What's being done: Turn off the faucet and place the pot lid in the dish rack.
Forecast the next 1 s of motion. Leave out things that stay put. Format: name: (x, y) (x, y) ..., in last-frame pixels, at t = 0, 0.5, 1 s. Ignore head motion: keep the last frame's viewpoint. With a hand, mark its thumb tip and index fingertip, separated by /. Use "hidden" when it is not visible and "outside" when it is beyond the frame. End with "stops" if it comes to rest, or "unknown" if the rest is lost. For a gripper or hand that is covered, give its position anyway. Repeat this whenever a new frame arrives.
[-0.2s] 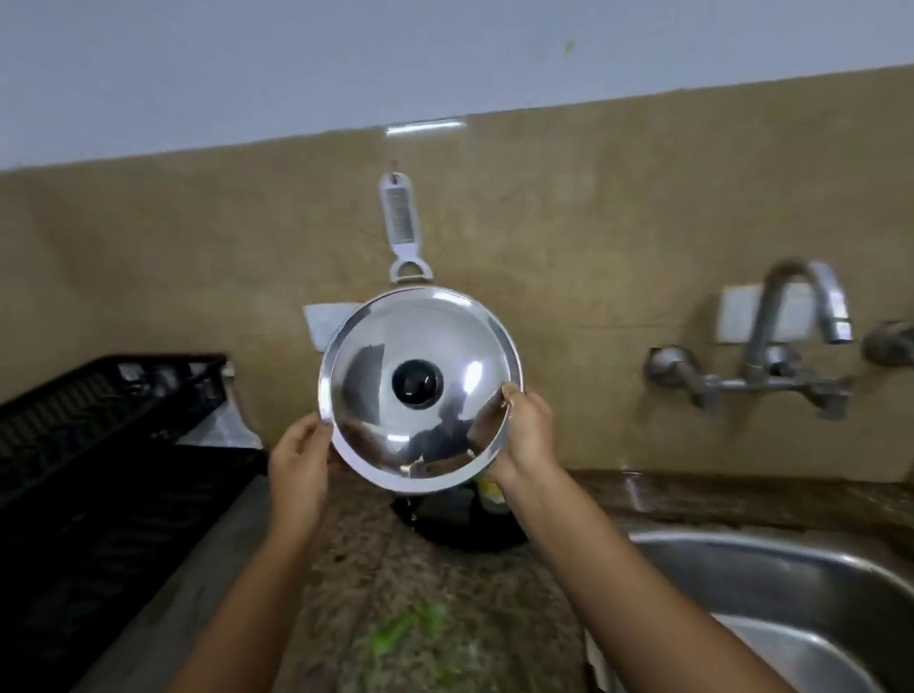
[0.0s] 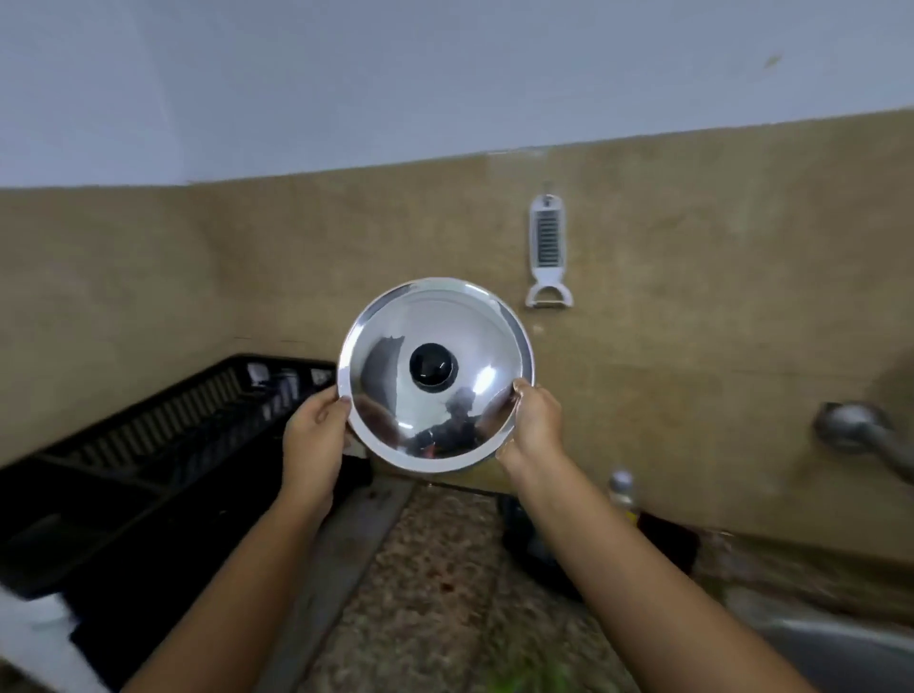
steel pot lid with black knob: (434, 370) (295, 318) (262, 344)
left hand: (348, 401)/(360, 390) (205, 375)/(215, 368) (207, 374)/(214, 366)
right hand: (509, 389)/(512, 388) (349, 319)/(340, 315) (319, 332)/(305, 331)

